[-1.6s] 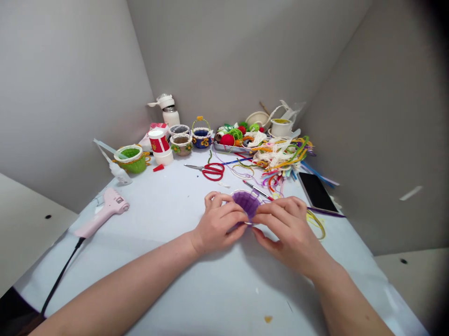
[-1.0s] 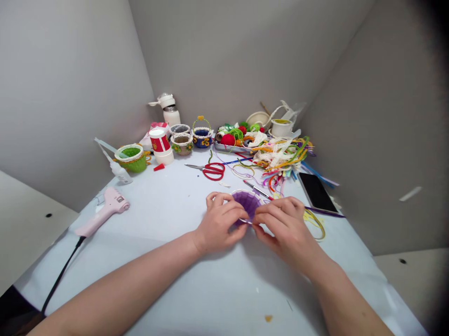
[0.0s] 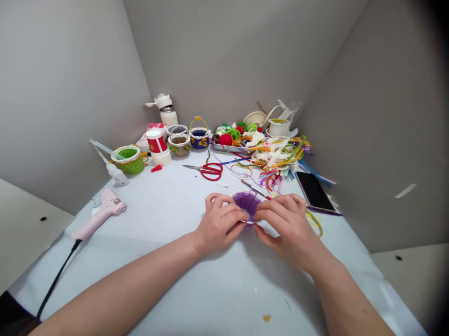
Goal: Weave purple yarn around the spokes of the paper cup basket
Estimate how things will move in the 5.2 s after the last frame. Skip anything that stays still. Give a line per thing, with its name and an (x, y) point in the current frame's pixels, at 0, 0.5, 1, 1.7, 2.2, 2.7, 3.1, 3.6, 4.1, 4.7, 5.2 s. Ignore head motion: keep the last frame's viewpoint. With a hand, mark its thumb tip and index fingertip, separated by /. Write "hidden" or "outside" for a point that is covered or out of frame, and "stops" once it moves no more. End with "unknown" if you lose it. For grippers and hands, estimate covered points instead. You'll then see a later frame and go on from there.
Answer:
purple woven paper cup basket: (247, 206) (249, 205) (250, 205) (248, 205) (248, 205) (246, 208) (246, 210) (248, 219) (251, 232) (243, 231) (243, 231)
left hand: (244, 223)/(248, 220) (247, 222)/(249, 222) (248, 224)/(249, 224) (247, 225)/(250, 221) (250, 224)/(251, 224) (246, 227)/(239, 210) (238, 230)/(232, 238) (233, 213)/(237, 209) (243, 212)/(250, 213) (236, 214)/(243, 214) (249, 208)/(251, 207)
right hand: (256, 220)/(257, 221) (255, 220)/(256, 226) (255, 221)/(255, 225) (255, 223)/(255, 225) (257, 223)/(256, 225) (258, 222)/(258, 223) (265, 205)/(259, 186) (274, 200)/(264, 207) (267, 199)/(251, 201) (257, 212)/(252, 214) (255, 218)/(251, 221)

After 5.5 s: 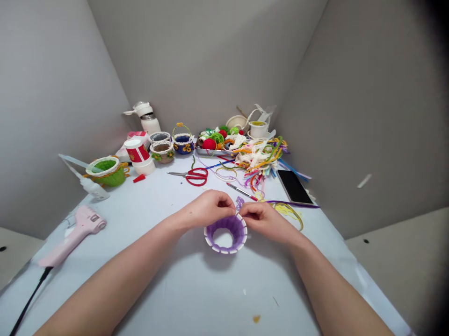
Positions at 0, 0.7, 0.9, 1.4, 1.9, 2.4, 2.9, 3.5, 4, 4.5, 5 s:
purple woven paper cup basket: (225, 232) (231, 234) (230, 235) (231, 235) (235, 240) (234, 238) (235, 237) (235, 234) (233, 225) (233, 226) (236, 228)
purple yarn strand: (239, 203) (239, 207) (241, 209) (242, 210) (243, 209) (242, 210) (244, 212) (244, 211) hidden hidden hidden
left hand: (235, 213)/(236, 216) (235, 211)/(235, 216) (234, 211)/(233, 216) (231, 211)/(232, 215) (239, 217)/(242, 215) (237, 214)/(239, 216) (235, 212)/(237, 216) (232, 210)/(236, 213) (230, 204)/(231, 206) (230, 206)/(233, 208) (238, 209)/(239, 211)
right hand: (239, 220)/(238, 225) (246, 218)/(244, 221) (251, 218)/(247, 223) (249, 219)/(247, 224) (243, 217)/(242, 224) (247, 218)/(245, 222) (252, 220)/(250, 225) (250, 220)/(249, 226) (242, 212)/(237, 215) (244, 212)/(240, 216) (247, 212)/(243, 216)

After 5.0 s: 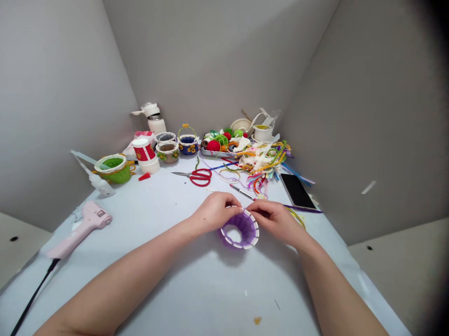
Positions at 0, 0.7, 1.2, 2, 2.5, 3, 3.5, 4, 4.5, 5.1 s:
purple woven paper cup basket: (239, 229) (240, 229) (238, 231) (236, 233) (236, 232) (236, 232) (237, 236) (237, 236) (238, 234) (240, 238)
purple yarn strand: hidden (249, 212) hidden hidden hidden hidden hidden hidden (262, 234) (264, 234)
left hand: (242, 210)/(242, 212) (239, 209)/(240, 212) (237, 209)/(239, 209) (240, 211)/(241, 214) (240, 209)/(240, 213) (233, 210)/(234, 214) (243, 215)/(243, 216) (238, 212)/(240, 216) (234, 211)/(234, 214) (238, 213)/(240, 214)
right hand: (250, 213)/(246, 217) (256, 214)/(254, 219) (250, 215)/(246, 220) (252, 215)/(252, 220) (254, 218)/(253, 224) (252, 219)/(249, 225) (248, 219)/(245, 225) (253, 218)/(252, 222) (254, 220)/(251, 226) (252, 219)/(249, 225)

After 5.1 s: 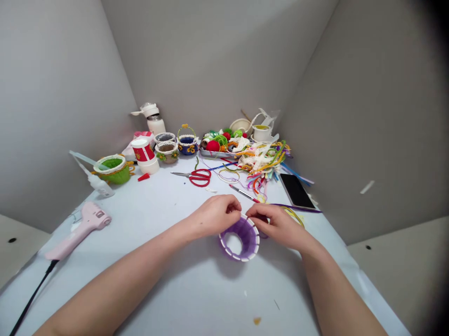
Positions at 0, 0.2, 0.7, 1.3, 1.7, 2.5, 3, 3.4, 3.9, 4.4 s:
purple woven paper cup basket: (239, 239) (238, 238) (239, 238) (236, 229) (236, 236) (239, 234) (239, 233) (236, 229) stops
purple yarn strand: (263, 234) (262, 234) (263, 234) (262, 234) (261, 234) hidden hidden hidden (270, 220) (271, 222)

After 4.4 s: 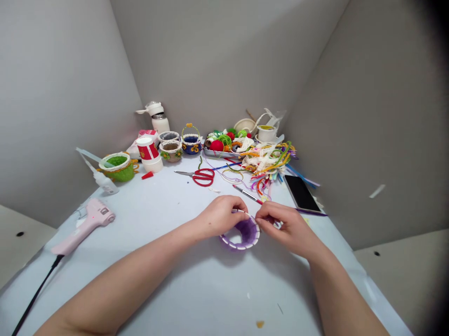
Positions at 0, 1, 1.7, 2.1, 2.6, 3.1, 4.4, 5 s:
purple yarn strand: (276, 224) (279, 227) hidden hidden hidden (276, 235) hidden (277, 237)

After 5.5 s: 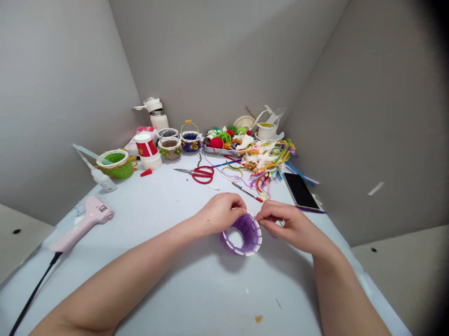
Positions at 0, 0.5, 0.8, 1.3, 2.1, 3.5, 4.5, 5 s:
purple yarn strand: (274, 233) (274, 233) (274, 233) (274, 233) (277, 223) hidden (280, 220) hidden

